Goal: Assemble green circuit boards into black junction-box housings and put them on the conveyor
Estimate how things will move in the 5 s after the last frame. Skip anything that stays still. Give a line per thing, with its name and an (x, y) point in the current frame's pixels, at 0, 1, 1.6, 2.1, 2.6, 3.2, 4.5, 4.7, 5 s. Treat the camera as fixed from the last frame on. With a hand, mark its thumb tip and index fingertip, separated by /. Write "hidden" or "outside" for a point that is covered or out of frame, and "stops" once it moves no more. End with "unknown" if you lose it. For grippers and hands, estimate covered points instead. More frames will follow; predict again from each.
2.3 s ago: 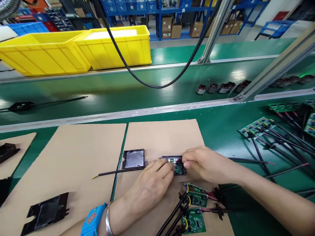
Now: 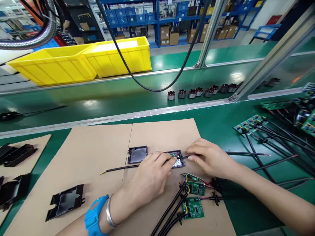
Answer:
green circuit board with cables: (174, 159) (132, 96) (90, 104) stops
black junction-box housing: (175, 160) (132, 97) (90, 105) stops
black junction-box housing: (137, 155) (137, 155) (158, 165) (169, 166) (163, 171) (162, 170) (164, 169) stops
green circuit board with cables: (195, 189) (195, 189) (192, 181) (175, 170) (163, 168) (161, 168) (164, 168) stops
left hand: (168, 171)/(176, 162) (129, 102)/(132, 94) (162, 175)/(162, 152) (173, 170)/(173, 168) (163, 181)/(156, 157) (161, 180)/(158, 161) (145, 177)/(148, 178) (145, 176)/(150, 173) (146, 171)/(152, 168)
right hand: (190, 157)/(185, 155) (197, 93)/(195, 92) (194, 184)/(194, 184) (188, 163)/(184, 164) (170, 165)/(163, 164) (167, 165)/(165, 167) (166, 167)/(163, 166) (157, 168)/(157, 158) (158, 171)/(157, 159)

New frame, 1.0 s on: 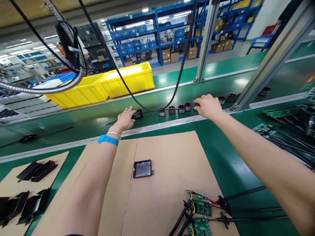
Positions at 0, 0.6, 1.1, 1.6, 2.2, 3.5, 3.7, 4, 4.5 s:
green circuit board with cables: (137, 114) (76, 135) stops
black junction-box housing: (137, 115) (76, 136) stops
black junction-box housing: (143, 169) (163, 179) (173, 180) (167, 186) (167, 185) (169, 184) (171, 186) (170, 184) (173, 179)
green circuit board with cables: (202, 208) (197, 198) (179, 185) (167, 183) (166, 183) (169, 183) (171, 186) (170, 184) (173, 178)
left hand: (135, 119)/(138, 111) (167, 190)/(166, 166) (176, 185)/(176, 183) (167, 197)/(161, 171) (166, 196)/(163, 175) (150, 192)/(153, 193) (150, 191)/(155, 187) (151, 185)/(157, 183) (168, 193)/(178, 185)
right hand: (196, 107)/(195, 105) (199, 201)/(200, 201) (191, 178)/(187, 178) (174, 180)/(167, 178) (172, 179)/(170, 181) (171, 181)/(167, 180) (162, 182)/(162, 172) (163, 186)/(162, 173) (182, 189)/(173, 175)

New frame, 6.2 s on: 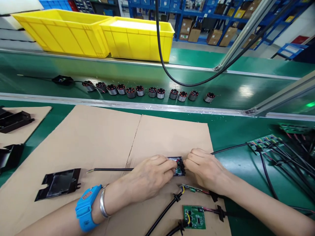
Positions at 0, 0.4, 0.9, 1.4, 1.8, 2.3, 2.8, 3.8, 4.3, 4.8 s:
black junction-box housing: (175, 167) (175, 164) (177, 165) (180, 161) (186, 168) (186, 168) (188, 177) (194, 93) (168, 87) (168, 87)
green circuit board with cables: (175, 166) (175, 163) (178, 164) (181, 159) (186, 168) (187, 166) (188, 177) (194, 92) (168, 87) (168, 87)
black junction-box housing: (60, 184) (60, 184) (60, 184) (60, 184) (60, 184) (60, 184) (60, 184) (60, 184) (60, 184) (146, 162)
green circuit board with cables: (192, 189) (192, 189) (192, 189) (192, 189) (192, 189) (192, 189) (192, 189) (192, 189) (192, 189) (193, 207)
left hand: (168, 176)/(171, 176) (168, 177)/(170, 178) (167, 179)/(175, 177) (172, 181)/(182, 174) (163, 165)/(172, 153) (171, 181)/(182, 166) (155, 174)/(163, 160) (170, 93)/(171, 93) (76, 182)/(90, 150) (150, 178)/(151, 150)
right hand: (193, 161)/(192, 172) (189, 166)/(191, 173) (190, 165)/(188, 170) (192, 164)/(190, 174) (190, 163)/(186, 164) (190, 163)/(187, 169) (185, 165)/(183, 162) (232, 98)/(227, 95) (207, 207)/(199, 180) (199, 206)/(209, 215)

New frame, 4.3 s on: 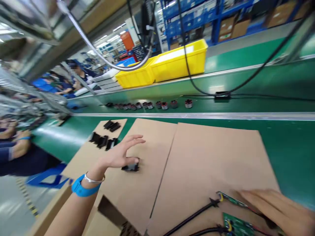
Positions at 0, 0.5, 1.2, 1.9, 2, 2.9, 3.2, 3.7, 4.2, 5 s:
black junction-box housing: (131, 165) (181, 159) (205, 167) (207, 171) (207, 172) (207, 173) (208, 173) (205, 173) (205, 173) (210, 176)
green circuit board with cables: (232, 200) (228, 208) (216, 184) (207, 168) (207, 169) (208, 171) (208, 171) (206, 172) (206, 172) (212, 176)
left hand: (139, 161)/(146, 143) (185, 171)/(185, 150) (214, 175)/(213, 177) (204, 177)/(206, 161) (203, 178)/(207, 163) (195, 177)/(203, 163) (194, 168)/(195, 174) (190, 168)/(193, 174) (191, 166)/(193, 172) (193, 166)/(196, 172)
right hand: (254, 224)/(240, 188) (238, 212)/(253, 228) (226, 177)/(214, 167) (216, 171)/(213, 167) (216, 173)/(214, 170) (214, 171)/(213, 173) (213, 171)/(214, 174) (212, 170)/(214, 174) (212, 170)/(211, 171) (201, 174)/(203, 163)

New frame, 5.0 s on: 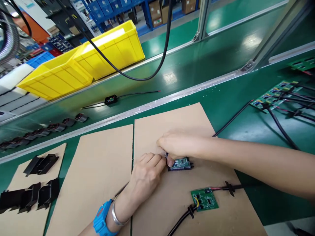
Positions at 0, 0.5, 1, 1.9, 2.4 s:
black junction-box housing: (179, 163) (176, 163) (177, 160) (173, 160) (175, 162)
green circuit board with cables: (180, 163) (176, 163) (177, 159) (172, 158) (174, 160)
left hand: (160, 164)/(166, 167) (173, 177)/(178, 170) (174, 172)/(182, 168) (173, 174)/(182, 168) (171, 172)/(185, 162)
right hand: (170, 167)/(169, 154) (186, 179)/(182, 154) (189, 172)/(180, 157) (198, 156)/(196, 164) (198, 155)/(191, 158)

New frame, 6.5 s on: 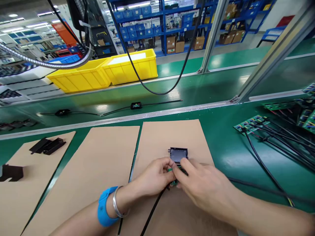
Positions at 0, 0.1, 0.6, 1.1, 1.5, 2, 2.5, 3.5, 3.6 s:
black junction-box housing: (178, 178) (178, 178) (168, 176) (168, 172) (171, 174) stops
left hand: (179, 175)/(176, 174) (179, 181)/(176, 176) (164, 182)/(170, 163) (165, 181)/(168, 165) (161, 174)/(167, 167) (164, 184)/(166, 167) (162, 185)/(168, 166) (153, 179)/(160, 181) (152, 179)/(159, 183)
right hand: (184, 180)/(173, 172) (185, 176)/(178, 173) (181, 175)/(177, 175) (178, 171)/(176, 170) (176, 166)/(175, 169) (174, 169)/(172, 170) (173, 173)/(173, 176) stops

